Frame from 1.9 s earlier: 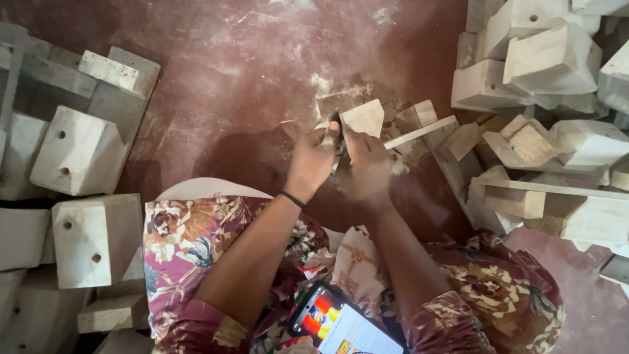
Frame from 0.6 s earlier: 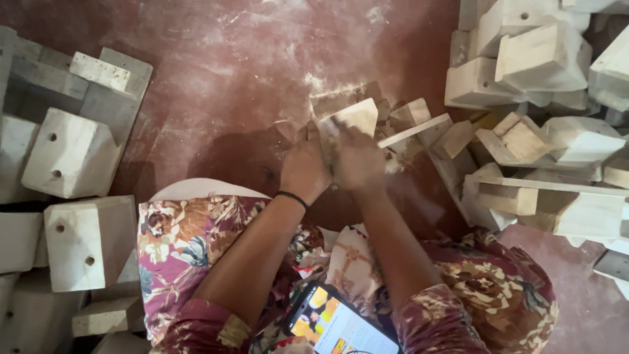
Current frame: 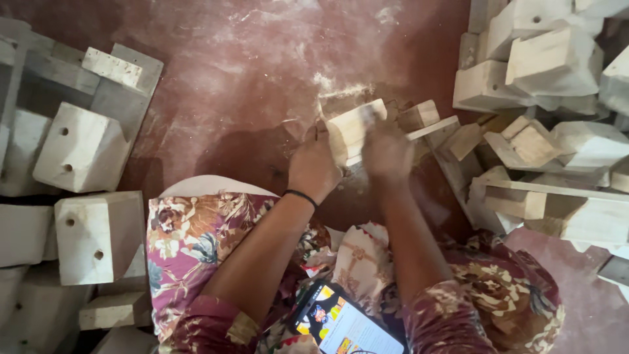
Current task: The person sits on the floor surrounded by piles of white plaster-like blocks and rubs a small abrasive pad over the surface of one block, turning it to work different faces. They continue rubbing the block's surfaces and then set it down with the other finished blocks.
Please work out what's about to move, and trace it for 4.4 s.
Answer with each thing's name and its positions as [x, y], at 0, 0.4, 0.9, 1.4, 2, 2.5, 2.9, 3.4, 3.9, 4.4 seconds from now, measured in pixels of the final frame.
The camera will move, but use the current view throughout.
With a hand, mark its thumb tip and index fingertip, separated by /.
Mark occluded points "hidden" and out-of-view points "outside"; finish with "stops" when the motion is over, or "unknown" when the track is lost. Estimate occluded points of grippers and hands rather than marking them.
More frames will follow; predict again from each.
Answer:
small grey abrasive pad: [368, 117] [337, 126] [352, 121] [375, 113] [349, 122] [380, 114] [369, 116] [341, 127] [378, 114] [395, 126]
right hand: [367, 125]/[371, 129] [354, 138]/[350, 122] [355, 135]/[359, 118] [367, 126]/[370, 111] [352, 133]/[353, 126] [367, 122]/[371, 109] [358, 127]/[373, 113] [352, 134]/[362, 120] [370, 121]/[379, 117] [400, 140]/[397, 117]

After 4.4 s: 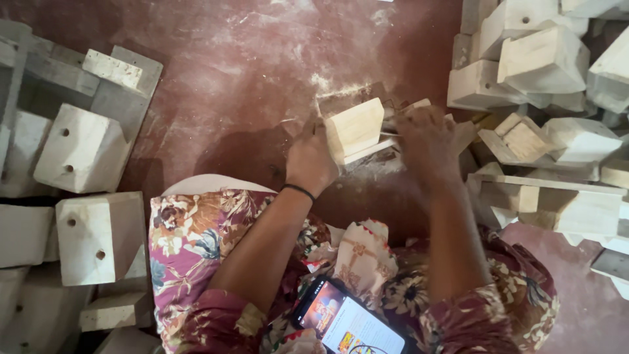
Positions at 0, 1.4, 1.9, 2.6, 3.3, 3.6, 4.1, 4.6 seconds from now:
small grey abrasive pad: [391, 125] [394, 132] [398, 129] [358, 144] [391, 133] [415, 125] stops
left hand: [330, 155]/[320, 117] [335, 154]/[318, 112] [336, 156]/[320, 114] [343, 154]/[322, 113] [337, 152]/[326, 117] [331, 149]/[322, 111] [332, 154]/[321, 113] [329, 156]/[322, 111]
right hand: [397, 138]/[393, 116] [387, 143]/[393, 131] [394, 134]/[399, 116] [364, 152]/[363, 138] [391, 138]/[402, 130] [405, 131]/[412, 124] [408, 127]/[416, 128] [411, 126]/[417, 126]

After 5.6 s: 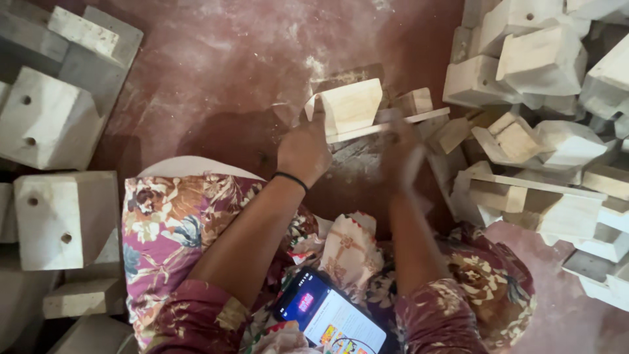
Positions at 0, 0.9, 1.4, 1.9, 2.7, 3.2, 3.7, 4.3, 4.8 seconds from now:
small grey abrasive pad: [389, 119] [402, 116] [396, 117] [404, 116] [334, 128] [338, 124] [341, 124] [378, 113] [374, 114]
right hand: [388, 125]/[389, 117] [396, 119]/[406, 101] [388, 123]/[397, 110] [399, 118]/[408, 112] [339, 137]/[345, 121] [349, 131]/[354, 117] [348, 131]/[354, 117] [373, 123]/[383, 109] [376, 120]/[378, 108]

